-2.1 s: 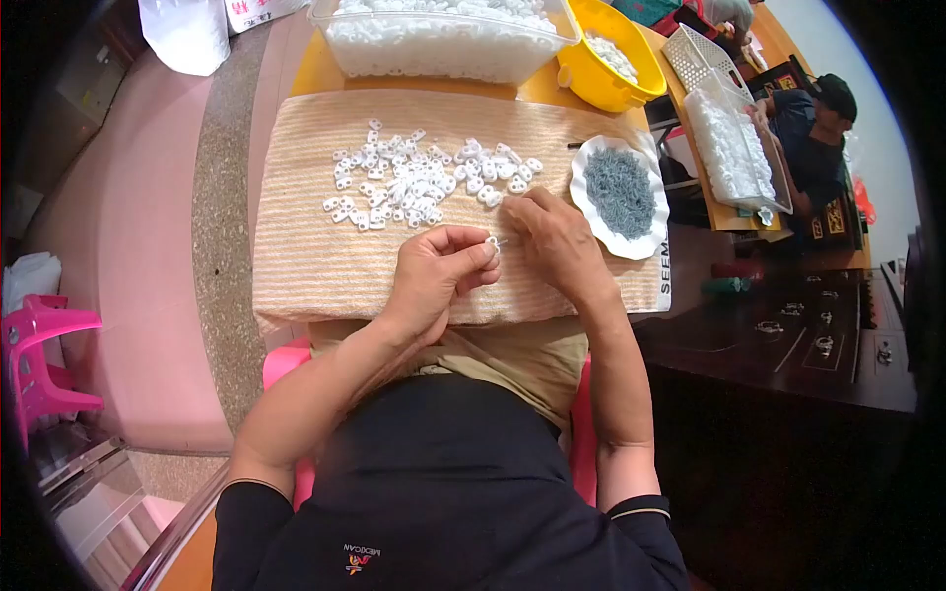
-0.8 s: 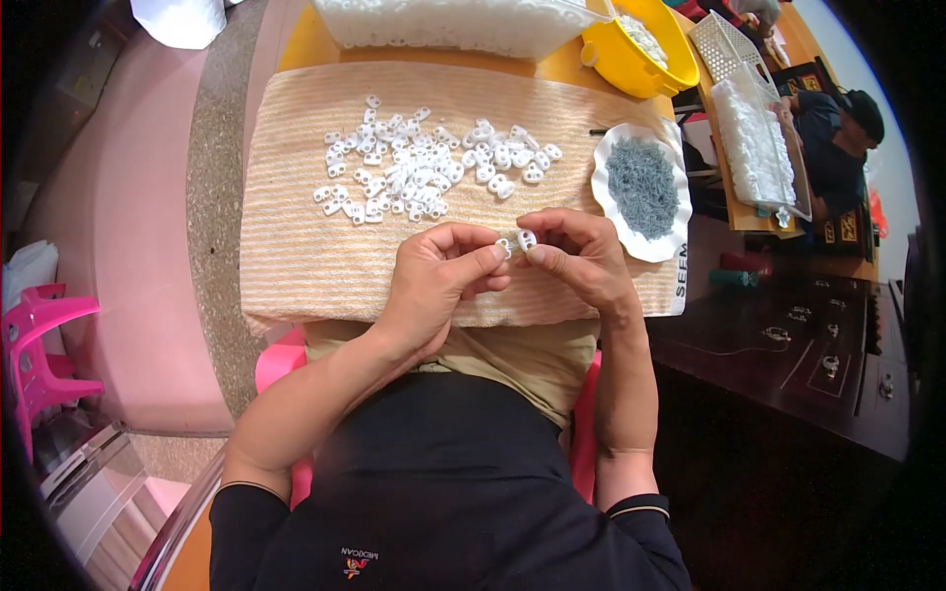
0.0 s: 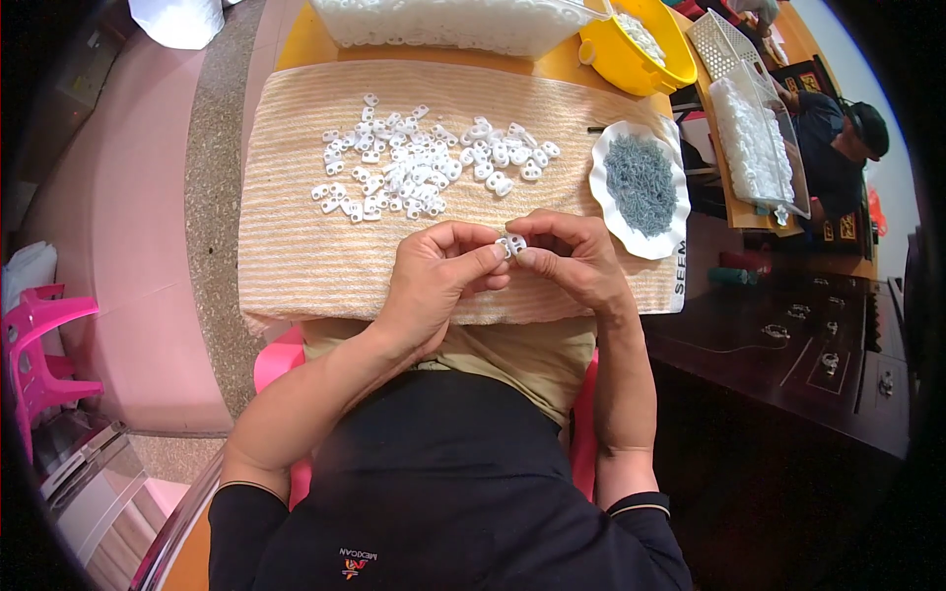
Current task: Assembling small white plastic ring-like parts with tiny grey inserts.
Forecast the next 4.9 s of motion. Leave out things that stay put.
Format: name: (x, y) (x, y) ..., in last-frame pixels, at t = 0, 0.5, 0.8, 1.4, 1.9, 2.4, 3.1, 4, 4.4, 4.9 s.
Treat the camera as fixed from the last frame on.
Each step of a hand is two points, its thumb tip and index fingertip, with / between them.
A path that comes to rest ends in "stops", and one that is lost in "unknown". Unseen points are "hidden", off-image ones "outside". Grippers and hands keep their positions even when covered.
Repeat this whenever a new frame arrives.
left hand: (497, 247)/(498, 241) (498, 246)/(500, 241) (500, 247)/(500, 241) (500, 253)/(502, 247) (498, 254)/(498, 247) (501, 251)/(500, 248) (503, 252)/(500, 256) (504, 245)/(503, 251) (502, 244)/(500, 246) (425, 203)/(418, 190)
right hand: (522, 258)/(509, 232) (520, 257)/(507, 231) (522, 259)/(509, 232) (526, 268)/(511, 236) (517, 265)/(503, 238) (512, 271)/(505, 241) (512, 274)/(505, 252) (628, 140)/(627, 133) (563, 188)/(567, 172) (568, 213)/(572, 202)

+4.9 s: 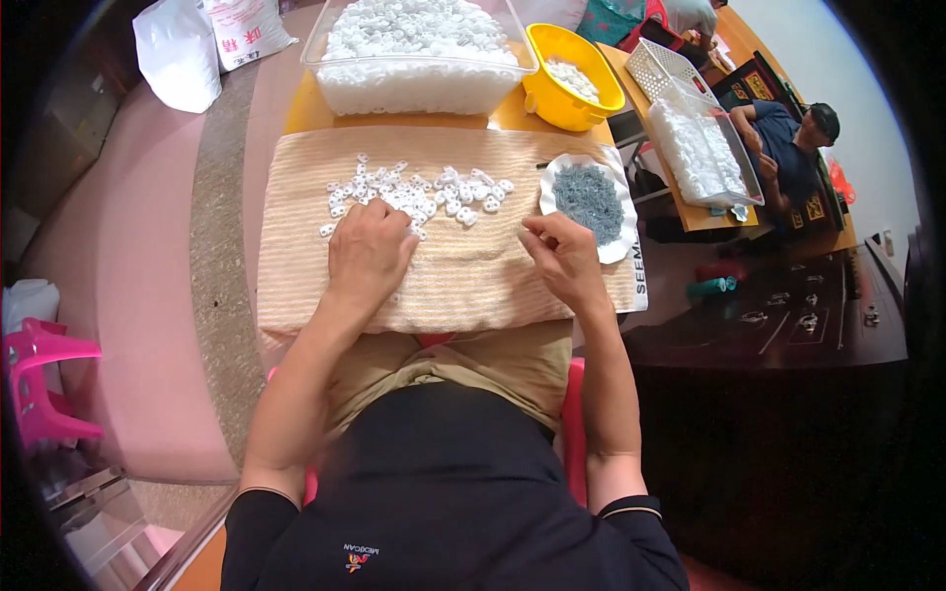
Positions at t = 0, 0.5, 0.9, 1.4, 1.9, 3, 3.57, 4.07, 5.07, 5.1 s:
left hand: (410, 236)/(403, 226) (411, 235)/(404, 233) (410, 229)/(409, 226) (407, 219)/(406, 215) (417, 216)/(415, 214) (428, 216)/(429, 213) (451, 241)/(452, 233) (458, 243)/(458, 241) (467, 253)/(466, 251) (467, 253)/(466, 251)
right hand: (525, 233)/(527, 225) (551, 242)/(551, 238) (568, 240)/(568, 234) (570, 239)/(571, 235) (574, 236)/(578, 231) (601, 233)/(605, 227) (582, 260)/(591, 242) (579, 261)/(590, 243) (576, 257)/(582, 247) (577, 257)/(582, 248)

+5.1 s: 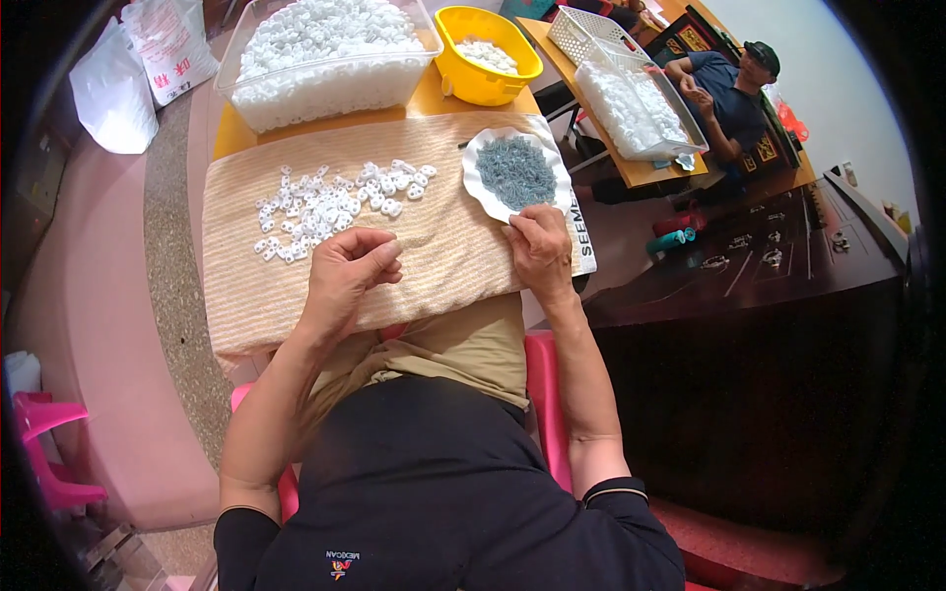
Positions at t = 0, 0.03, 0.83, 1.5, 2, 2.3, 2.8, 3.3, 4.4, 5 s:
left hand: (393, 244)/(393, 242) (393, 244)/(393, 242) (392, 244)/(392, 240) (400, 247)/(400, 247) (403, 256)/(403, 253) (404, 254)/(402, 251) (405, 256)/(405, 253) (421, 266)/(423, 266) (416, 264)/(418, 264) (412, 264)/(419, 254)
right hand: (511, 229)/(516, 218) (512, 229)/(516, 219) (531, 244)/(542, 226) (510, 228)/(518, 205) (514, 232)/(519, 215) (516, 231)/(519, 216) (515, 233)/(517, 226) (443, 258)/(443, 249) (435, 271)/(428, 267) (437, 263)/(432, 262)

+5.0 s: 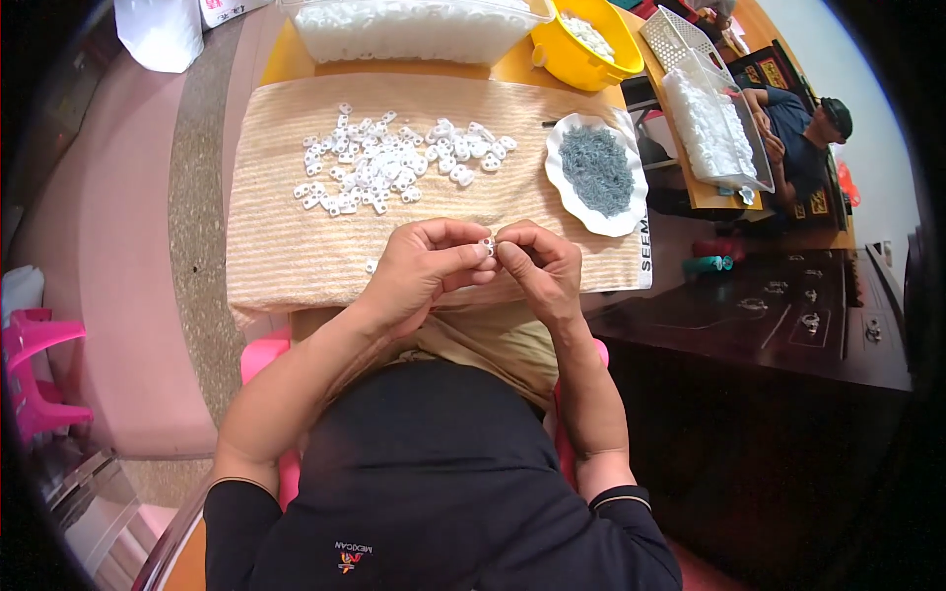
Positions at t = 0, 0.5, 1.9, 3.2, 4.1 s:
white plastic inner clip: (488, 245) (486, 248) (486, 251) (462, 214) (454, 209)
left hand: (479, 246)/(487, 235) (481, 247)/(487, 239) (481, 250)/(487, 240) (452, 216)/(456, 206) (446, 210)/(448, 203)
right hand: (503, 248)/(496, 245) (500, 251)/(496, 248) (499, 251)/(489, 250) (472, 190)/(474, 175) (482, 197)/(481, 186)

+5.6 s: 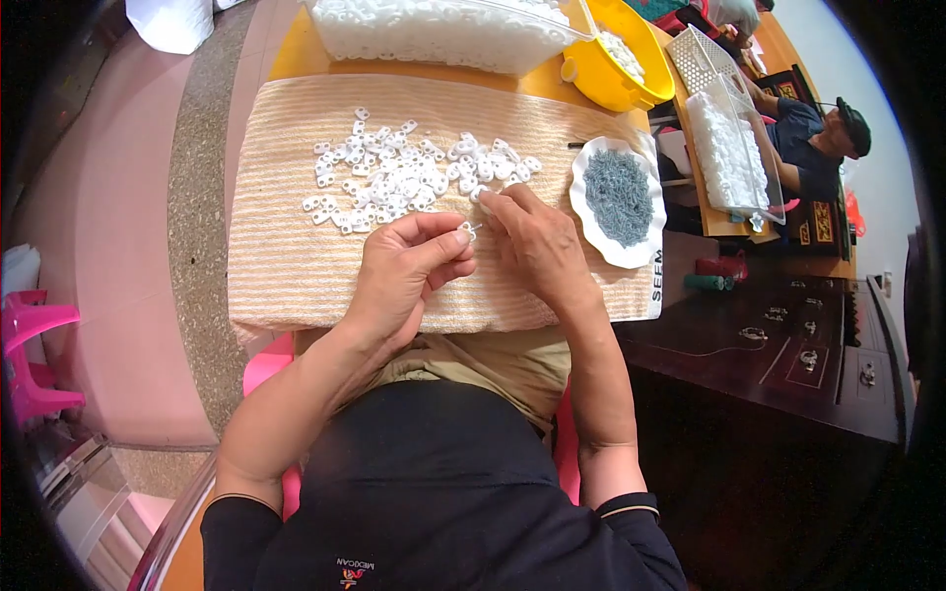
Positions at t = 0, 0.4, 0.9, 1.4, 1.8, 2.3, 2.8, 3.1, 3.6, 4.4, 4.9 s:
white plastic inner clip: (467, 232) (468, 233) (471, 236) (472, 237) (474, 238) (474, 239) (478, 241) (482, 244) (487, 251) (490, 260) hidden
white two-hole plastic housing: hidden hidden (490, 227) (494, 231) (491, 233) (486, 238) (487, 240) (492, 240) (496, 249) (500, 261) (516, 261)
left hand: (458, 233)/(460, 224) (460, 234)/(462, 227) (461, 236)/(465, 228) (463, 240)/(466, 229) (465, 241)/(469, 232) (468, 243)/(470, 233) (470, 245)/(471, 235) (473, 246)/(475, 238) (478, 251)/(478, 243) (485, 261)/(478, 261) (486, 251)/(486, 260)
right hand: (500, 220)/(491, 202) (503, 226)/(494, 208) (498, 241)/(490, 214) (497, 246)/(488, 216) (496, 247)/(484, 219) (492, 251)/(478, 224) (493, 253)/(478, 225) (497, 251)/(483, 223) (504, 264)/(485, 233) (502, 278)/(483, 248) (512, 265)/(505, 258)

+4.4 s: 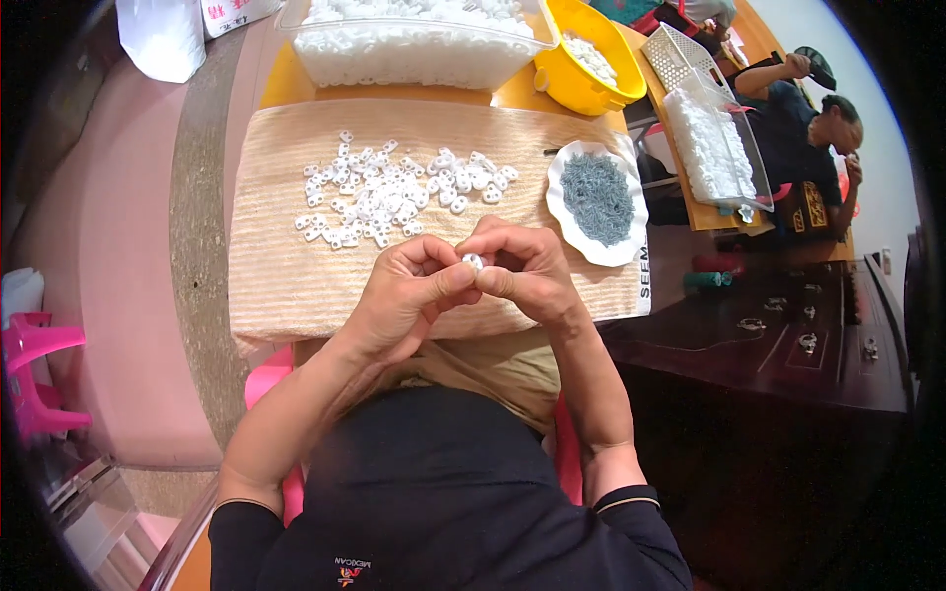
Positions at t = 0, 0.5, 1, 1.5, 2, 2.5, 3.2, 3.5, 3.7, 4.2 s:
white two-hole plastic housing: (492, 195) (492, 195) (492, 195) (493, 197) (488, 215) stops
left hand: (463, 265)/(458, 266) (466, 257)/(467, 266) (475, 268)/(476, 276) (473, 265)/(471, 272) (475, 266)/(474, 273) (477, 268)/(476, 276) (456, 246)/(459, 236) (458, 251)/(465, 252) (456, 250)/(461, 252) (465, 260)/(467, 253)
right hand: (479, 280)/(461, 254) (492, 270)/(487, 263) (622, 89)/(624, 82) (502, 205)/(503, 194) (499, 208)/(502, 201) (499, 193)/(503, 191) (482, 236)/(483, 243) (477, 262)/(475, 261) (511, 260)/(513, 253) (574, 248)/(588, 230)

